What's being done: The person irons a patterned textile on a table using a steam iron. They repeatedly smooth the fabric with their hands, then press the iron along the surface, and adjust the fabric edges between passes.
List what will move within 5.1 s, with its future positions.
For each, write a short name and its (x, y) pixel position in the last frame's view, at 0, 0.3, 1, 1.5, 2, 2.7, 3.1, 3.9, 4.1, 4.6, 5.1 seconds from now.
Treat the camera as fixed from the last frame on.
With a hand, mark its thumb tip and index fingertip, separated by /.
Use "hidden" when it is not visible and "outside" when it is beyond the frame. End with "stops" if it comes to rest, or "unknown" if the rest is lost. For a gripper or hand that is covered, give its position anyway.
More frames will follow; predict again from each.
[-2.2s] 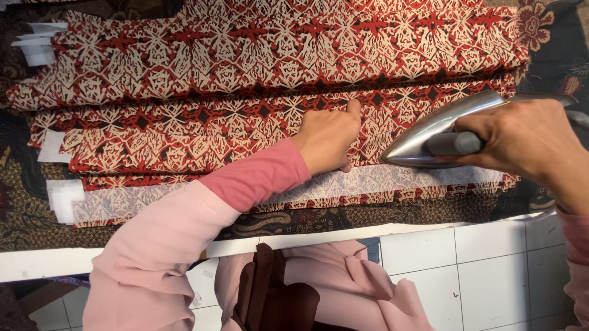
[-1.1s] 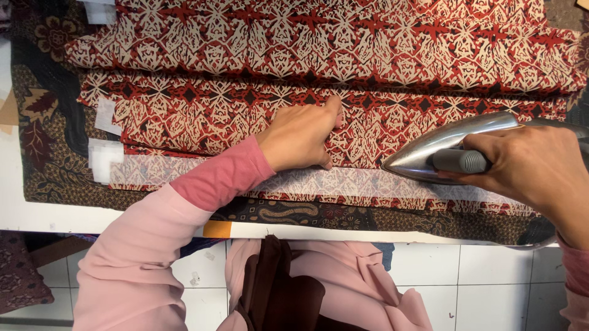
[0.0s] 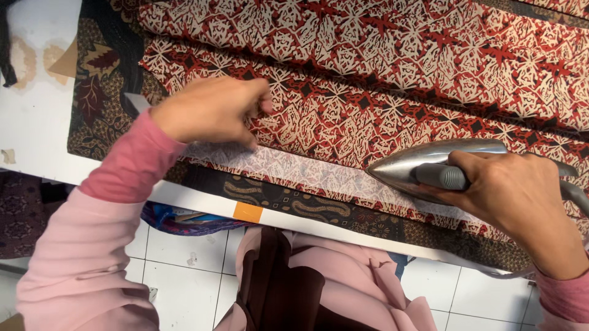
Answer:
silver steam iron with grey handle: (442, 171) (444, 172) (443, 172) (398, 157) (390, 153) (390, 153) (342, 141) (345, 139) (345, 140) (309, 131) (258, 134)
left hand: (257, 149)/(264, 108) (318, 159)/(327, 116) (310, 161)/(317, 113) (294, 149)/(304, 107) (240, 149)/(249, 105) (247, 143)/(251, 96) (224, 142)/(225, 95) (194, 138)/(189, 95) (194, 140)/(192, 96) (189, 142)/(187, 97) (114, 115)/(98, 85)
right hand: (429, 190)/(463, 178) (430, 188)/(461, 176) (430, 187)/(463, 179) (370, 176)/(399, 161) (352, 174)/(383, 155) (345, 176)/(382, 161) (287, 166)/(323, 146) (287, 166)/(319, 141) (284, 169)/(315, 142) (246, 158)/(277, 133) (207, 160)/(227, 137)

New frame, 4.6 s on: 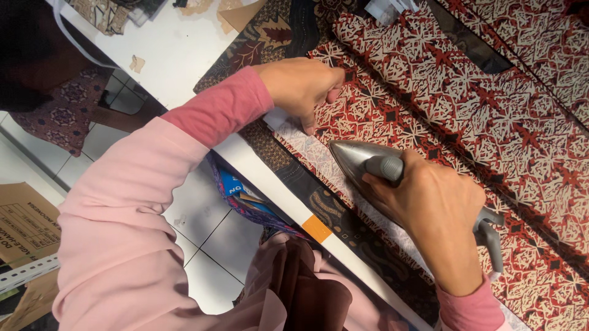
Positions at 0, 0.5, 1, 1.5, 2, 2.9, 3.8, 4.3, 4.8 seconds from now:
silver steam iron with grey handle: (391, 175) (352, 157) (391, 195) outside outside stops
red and cream batik fabric with white strip: (428, 161) (428, 161) (428, 161) (422, 207) (428, 203) (453, 220) (454, 217) (465, 216) (480, 230)
left hand: (305, 133)/(327, 95) (280, 82)/(287, 52) (349, 150)/(353, 134) (324, 165)/(331, 155) (403, 81)/(401, 65) (424, 278)/(456, 277) (355, 144)/(361, 117) (539, 324)/(557, 294) outside/(577, 319)
right hand: (364, 179)/(408, 173) (332, 161)/(363, 152) (386, 217)/(408, 193) outside outside outside outside outside outside

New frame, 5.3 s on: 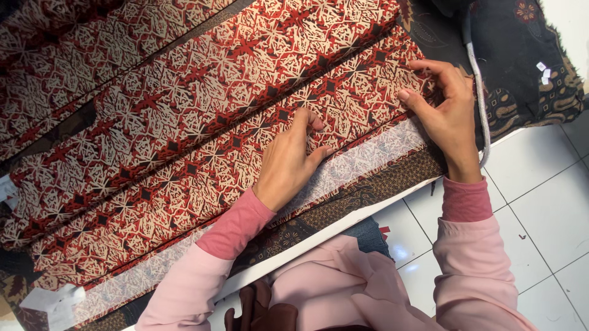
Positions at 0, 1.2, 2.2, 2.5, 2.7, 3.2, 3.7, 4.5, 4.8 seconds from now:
silver steam iron with grey handle: (456, 5) (456, 5) (456, 5) (456, 5) (456, 5) (456, 5) (456, 5) (455, 83) (419, 83)
red and cream batik fabric with white strip: (239, 156) (246, 148) (242, 145) (242, 144) (243, 155) stops
left hand: (331, 148)/(314, 120) (348, 139)/(371, 125) (351, 144)/(385, 133) (343, 149)/(386, 133) (342, 151)/(381, 136) (346, 149)/(389, 133) (353, 146)/(390, 132) (351, 139)/(369, 125) (290, 149)/(298, 124)
right hand: (400, 95)/(413, 70) (420, 89)/(438, 56) (422, 98)/(442, 62) (454, 84)/(463, 63) (404, 140)/(398, 109) (391, 149)/(414, 111) (425, 125)/(441, 99) (438, 95)/(459, 66) (407, 109)/(411, 83)

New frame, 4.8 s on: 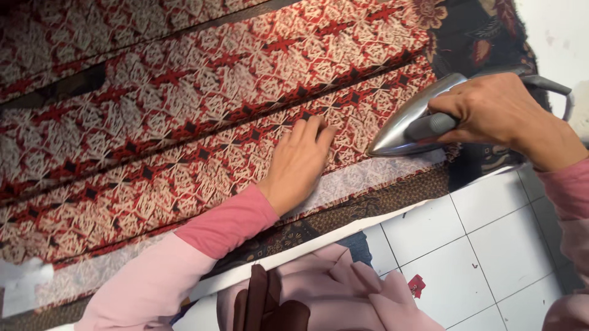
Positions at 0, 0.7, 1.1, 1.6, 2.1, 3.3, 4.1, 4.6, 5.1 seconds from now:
silver steam iron with grey handle: (434, 120) (374, 133) (376, 132) (367, 135) (327, 152) (301, 165) (274, 182) (274, 182) (217, 209)
left hand: (318, 152)/(333, 130) (290, 175)/(279, 158) (296, 185)/(287, 147) (291, 184)/(284, 144) (248, 204)/(239, 161) (245, 191)/(233, 152) (203, 226)/(182, 187) (206, 225)/(187, 185) (182, 223)/(172, 187)
right hand: (431, 139)/(439, 117) (395, 144)/(398, 121) (396, 147)/(392, 121) (385, 147)/(392, 125) (346, 169)/(360, 142) (329, 179)/(339, 150) (303, 182)/(320, 160) (303, 183)/(320, 160) (249, 210)/(264, 183)

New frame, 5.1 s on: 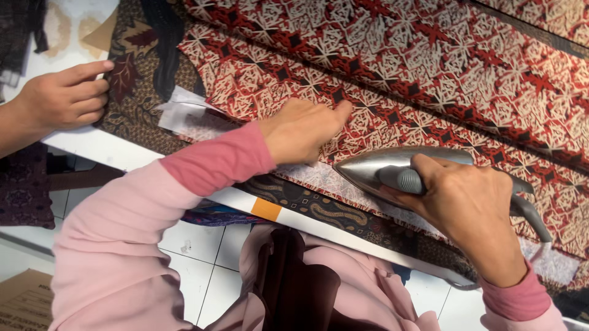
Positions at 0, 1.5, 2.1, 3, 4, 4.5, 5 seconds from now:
silver steam iron with grey handle: (407, 175) (399, 174) (338, 154) (333, 155) (286, 141) (324, 131) outside
red and cream batik fabric with white strip: (373, 129) (373, 129) (373, 129) (373, 129) (373, 129) (373, 129) (360, 149)
left hand: (310, 146)/(334, 112) (276, 146)/(293, 90) (258, 139)/(270, 94) (217, 125)/(218, 86) (202, 123)/(204, 86) (236, 77)/(230, 71) (227, 142)/(229, 134)
right hand: (389, 190)/(427, 183) (383, 193)/(424, 182) (318, 169)/(358, 154) (311, 169)/(348, 152) (261, 148)/(291, 131) (280, 128)/(285, 127) outside

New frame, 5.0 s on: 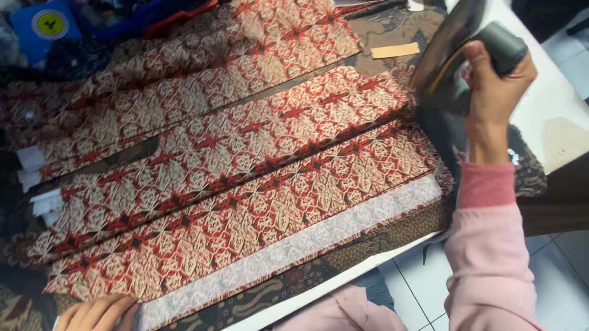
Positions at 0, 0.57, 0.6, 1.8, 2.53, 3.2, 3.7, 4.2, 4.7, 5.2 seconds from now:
silver steam iron with grey handle: (460, 60) (492, 49) (492, 49) (492, 49) (492, 49) hidden hidden hidden hidden hidden
red and cream batik fabric with white strip: (253, 207) (264, 193) (261, 194) (280, 173) (281, 178) (280, 173) (290, 172) (292, 170) (296, 167) (305, 160)
left hand: (134, 300)/(128, 295) (102, 245)/(93, 239) (98, 239)/(90, 232) (273, 247)/(279, 234) (196, 247)/(185, 240) (353, 185)/(342, 157) (358, 182)/(348, 156) (360, 186)/(350, 160) (359, 188)/(354, 162) (375, 178)/(406, 169)
right hand: (464, 41)/(472, 40) (406, 171)/(405, 149) (403, 165)/(402, 153) (371, 224)/(364, 189) (421, 168)/(423, 157) (412, 160)/(420, 146) (413, 159)/(422, 146) (415, 161)/(424, 145) (415, 161)/(425, 141) (430, 160)/(440, 139)

